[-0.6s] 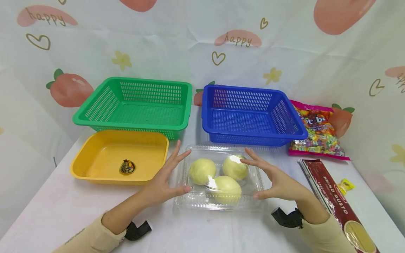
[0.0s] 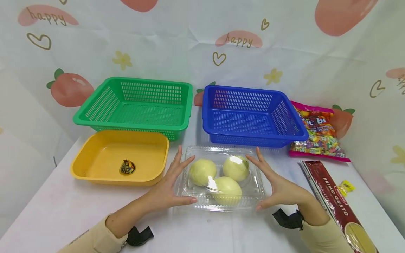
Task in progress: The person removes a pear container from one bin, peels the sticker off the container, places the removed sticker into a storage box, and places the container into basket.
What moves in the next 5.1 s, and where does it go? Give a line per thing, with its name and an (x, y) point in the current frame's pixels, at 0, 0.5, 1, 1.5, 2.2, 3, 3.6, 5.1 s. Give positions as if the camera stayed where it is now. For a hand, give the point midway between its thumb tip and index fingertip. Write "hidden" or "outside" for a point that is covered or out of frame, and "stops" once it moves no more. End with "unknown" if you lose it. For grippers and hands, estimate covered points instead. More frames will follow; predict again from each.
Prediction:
clear plastic container of pears: (221, 179) (220, 178) (218, 173) (214, 169) (215, 167) (211, 159) (202, 135) (159, 85)
left hand: (193, 179) (193, 180) (190, 176) (188, 172) (186, 169) (177, 160) (166, 134) (129, 67)
right hand: (251, 182) (248, 183) (243, 180) (240, 177) (243, 177) (243, 167) (230, 142) (183, 76)

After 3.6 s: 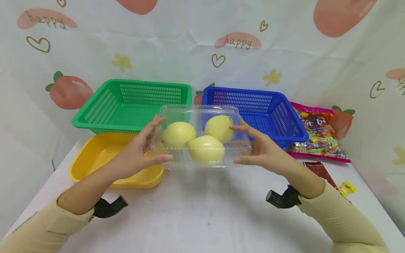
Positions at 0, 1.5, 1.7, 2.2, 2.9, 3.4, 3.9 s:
clear plastic container of pears: (201, 137) (159, 87) (157, 88) (156, 92) (153, 100) (152, 105) (152, 109)
left hand: (165, 136) (128, 70) (127, 72) (127, 73) (126, 83) (126, 87) (127, 96)
right hand: (230, 144) (182, 78) (179, 79) (178, 80) (177, 90) (175, 94) (169, 104)

